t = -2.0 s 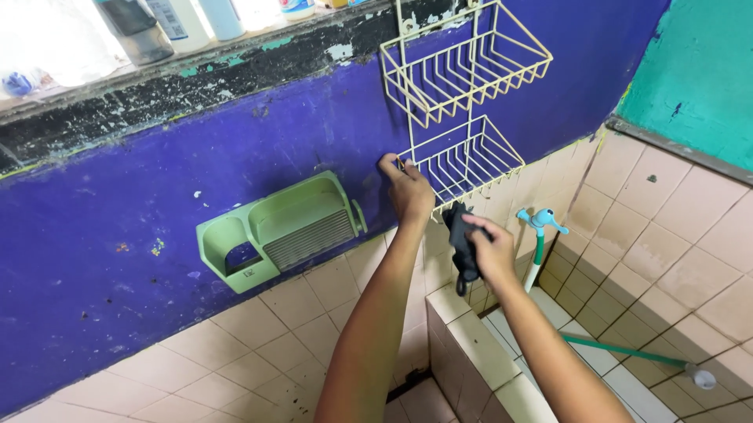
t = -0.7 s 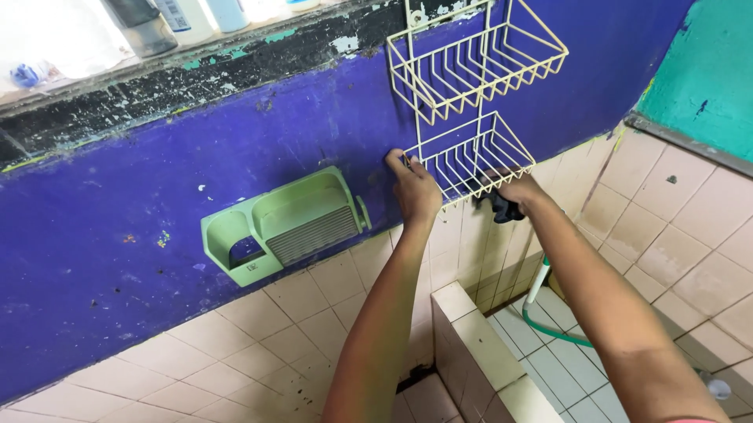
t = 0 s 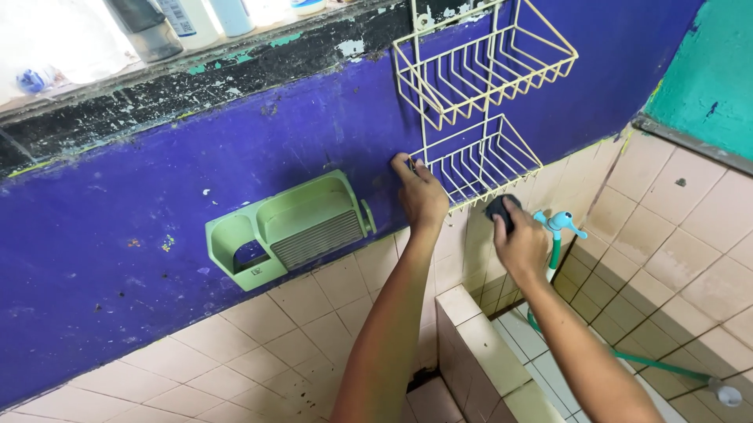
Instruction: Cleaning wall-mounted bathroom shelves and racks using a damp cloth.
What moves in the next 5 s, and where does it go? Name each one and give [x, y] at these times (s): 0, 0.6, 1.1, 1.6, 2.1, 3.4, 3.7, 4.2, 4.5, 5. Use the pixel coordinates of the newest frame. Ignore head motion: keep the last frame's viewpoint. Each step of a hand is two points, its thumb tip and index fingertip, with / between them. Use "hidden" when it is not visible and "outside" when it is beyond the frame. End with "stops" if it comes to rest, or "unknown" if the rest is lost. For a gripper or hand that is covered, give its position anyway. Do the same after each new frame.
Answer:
dark grey and yellow-green cloth: [500, 209] [473, 223] [452, 234] [484, 296] [456, 337] [301, 421] outside [330, 404] outside [339, 364]
left hand: [416, 162]/[409, 155] [416, 163]/[413, 155] [418, 163]/[412, 157] [424, 174]/[417, 176] [437, 336]/[428, 327] outside [284, 395]/[278, 401] outside [301, 413]/[308, 393] [299, 362]/[295, 362]
right hand: [497, 219]/[504, 201] [443, 213]/[441, 224] [457, 225]/[451, 216] [483, 288]/[482, 274] [458, 311]/[443, 301] [340, 392]/[338, 360] outside [356, 352]/[344, 342] outside/[319, 393] [354, 361]/[345, 315]

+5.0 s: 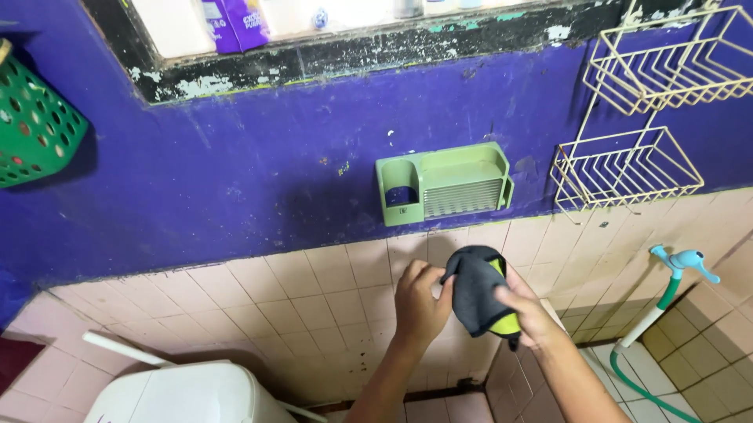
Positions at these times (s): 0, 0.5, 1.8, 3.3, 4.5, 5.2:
dark grey and yellow-green cloth: [480, 291] [461, 162] [469, 183] [480, 184] [479, 206] [502, 218]
left hand: [449, 278]/[445, 277] [431, 210]/[413, 185] [426, 205]/[414, 186] [427, 206]/[414, 183] [418, 212]/[435, 174] [418, 214]/[436, 174]
right hand: [496, 291]/[483, 259] [477, 183]/[463, 162] [453, 176]/[432, 176] [468, 177]/[458, 175] [472, 222]/[477, 178] [498, 228]/[495, 198]

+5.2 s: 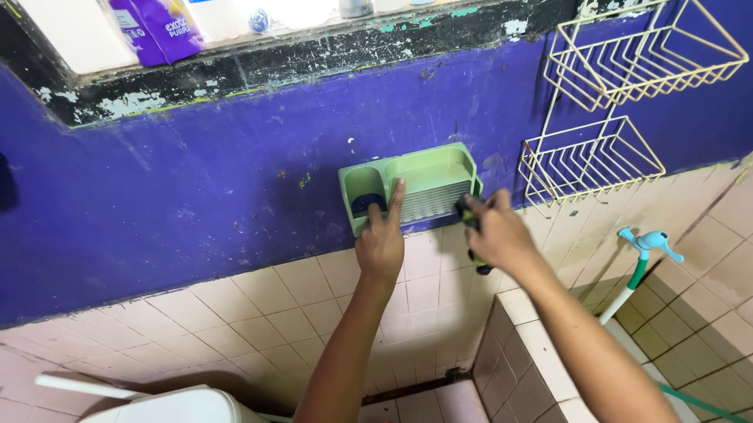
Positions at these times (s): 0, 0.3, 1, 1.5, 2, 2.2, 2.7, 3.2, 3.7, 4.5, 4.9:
dark grey and yellow-green cloth: [472, 223] [449, 164] [457, 153] [394, 179] [404, 183] [411, 191] [454, 206] [408, 231] [411, 236] [438, 233] [454, 229]
left hand: [385, 225]/[401, 183] [385, 225]/[402, 183] [384, 218]/[404, 185] [394, 214]/[402, 201] [382, 217]/[380, 199] [384, 222]/[387, 207] [383, 225]/[388, 210] [384, 227]/[387, 209] [390, 229]/[388, 212] [405, 218]/[391, 217] [403, 218]/[389, 217]
right hand: [469, 234]/[464, 202] [464, 182]/[453, 168] [459, 170]/[460, 148] [386, 181]/[374, 171] [406, 187]/[379, 170] [409, 203]/[391, 182] [448, 218]/[443, 195] [407, 243]/[393, 228] [411, 252]/[398, 232] [435, 250]/[427, 223] [453, 253]/[442, 220]

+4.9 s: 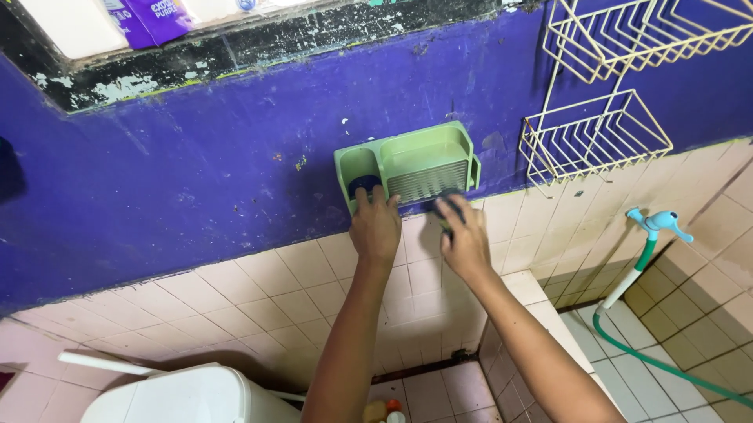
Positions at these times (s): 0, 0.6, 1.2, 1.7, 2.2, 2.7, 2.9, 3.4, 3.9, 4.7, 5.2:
dark grey and yellow-green cloth: [448, 209] [481, 178] [492, 192] [460, 232] [471, 224] [402, 192] [415, 176] [332, 194] [359, 234] [285, 197] [308, 201]
left hand: [395, 199]/[381, 198] [396, 200]/[380, 195] [397, 201]/[382, 200] [395, 200]/[381, 197] [396, 198]/[382, 194] [391, 201]/[379, 195] [388, 200]/[370, 186] [351, 230]/[350, 219] [310, 237]/[313, 228] [287, 198]/[269, 176] [300, 190]/[297, 172]
right hand: [448, 234]/[436, 200] [479, 197]/[480, 158] [494, 180]/[478, 153] [461, 222]/[456, 200] [474, 227]/[475, 199] [394, 188]/[386, 168] [403, 157]/[389, 137] [334, 195]/[311, 165] [360, 237]/[346, 216] [355, 192]/[362, 167] [361, 183]/[361, 168]

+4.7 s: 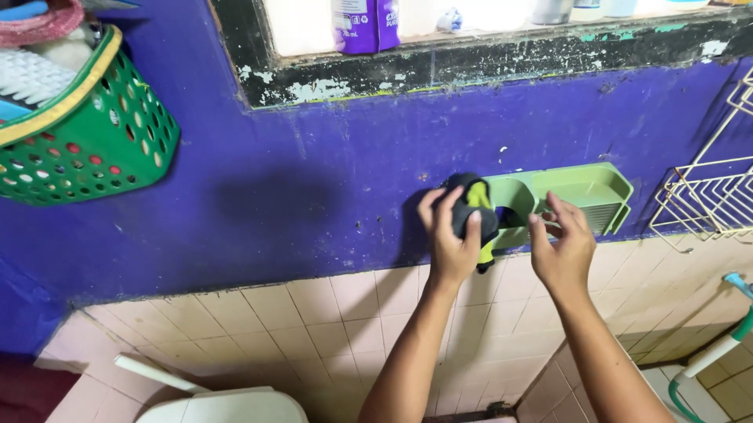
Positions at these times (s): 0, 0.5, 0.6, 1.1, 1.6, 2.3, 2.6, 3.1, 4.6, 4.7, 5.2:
dark grey and yellow-green cloth: [473, 214] [478, 221] [480, 216] [502, 288] [611, 252] [586, 226] [561, 185] [689, 272] [663, 227] [626, 231] [623, 231]
ribbed translucent soap holder lid: [592, 219] [592, 219] [592, 219] [592, 219] [592, 219] [592, 219] [592, 219] [592, 219] [611, 206] [622, 204] [625, 205]
left hand: [475, 214]/[459, 190] [469, 208]/[469, 190] [471, 203]/[470, 187] [494, 278]/[491, 262] [568, 266]/[576, 240] [544, 260]/[558, 232] [542, 257]/[560, 230] [555, 241]/[566, 228] [588, 207]/[592, 204] [590, 210]/[592, 205] [592, 215]/[600, 207]
right hand: [533, 217]/[551, 192] [531, 209]/[536, 194] [530, 207]/[535, 195] [542, 219]/[551, 196] [606, 247]/[624, 223] [582, 237]/[583, 216] [565, 195]/[556, 182] [676, 253]/[657, 226] [650, 227]/[677, 202] [606, 235]/[627, 209] [606, 233]/[622, 212]

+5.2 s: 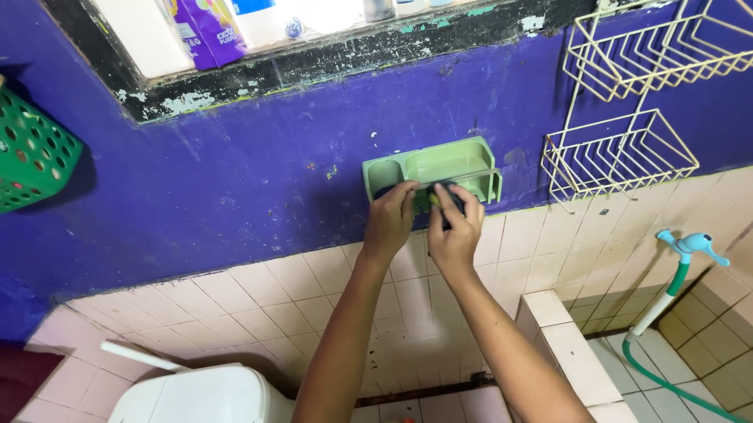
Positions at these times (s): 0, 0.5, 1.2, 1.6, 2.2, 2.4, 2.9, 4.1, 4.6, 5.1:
dark grey and yellow-green cloth: [445, 202] [428, 202] [437, 202] [421, 219] [480, 213] [486, 204] [423, 205] [444, 221] [429, 205] [442, 226]
ribbed translucent soap holder lid: [455, 179] [443, 181] [442, 181] [447, 178] [444, 176] [444, 177] [447, 178] [441, 180] stops
right hand: [436, 205]/[437, 185] [421, 209]/[411, 193] [433, 208]/[429, 192] [422, 210]/[436, 191] [481, 204]/[494, 183] [476, 214]/[475, 194] [420, 219]/[415, 201] [452, 235]/[435, 217] [427, 218]/[418, 204] [443, 230]/[421, 223]

